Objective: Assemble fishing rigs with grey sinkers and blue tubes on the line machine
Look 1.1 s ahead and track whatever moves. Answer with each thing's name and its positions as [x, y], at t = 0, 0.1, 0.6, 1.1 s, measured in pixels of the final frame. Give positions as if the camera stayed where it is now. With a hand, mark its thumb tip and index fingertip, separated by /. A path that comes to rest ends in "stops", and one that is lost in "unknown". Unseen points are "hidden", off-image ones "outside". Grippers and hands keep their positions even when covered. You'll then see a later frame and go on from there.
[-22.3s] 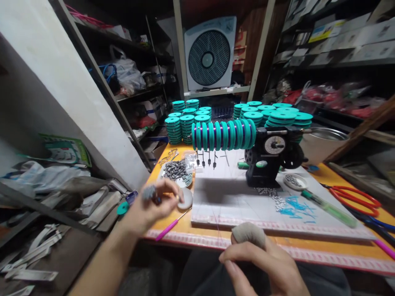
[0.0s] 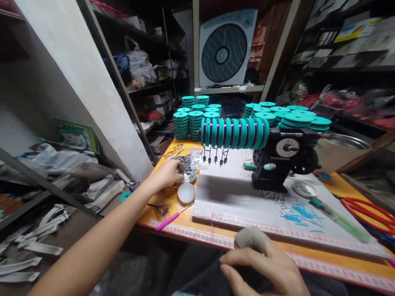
bundle of grey stopper beads on wires: [186, 164] [185, 164] [184, 164] [193, 236]
left hand: [187, 173]/[185, 169] [188, 174]/[186, 170] [189, 169]/[187, 168] [224, 239]/[217, 243]

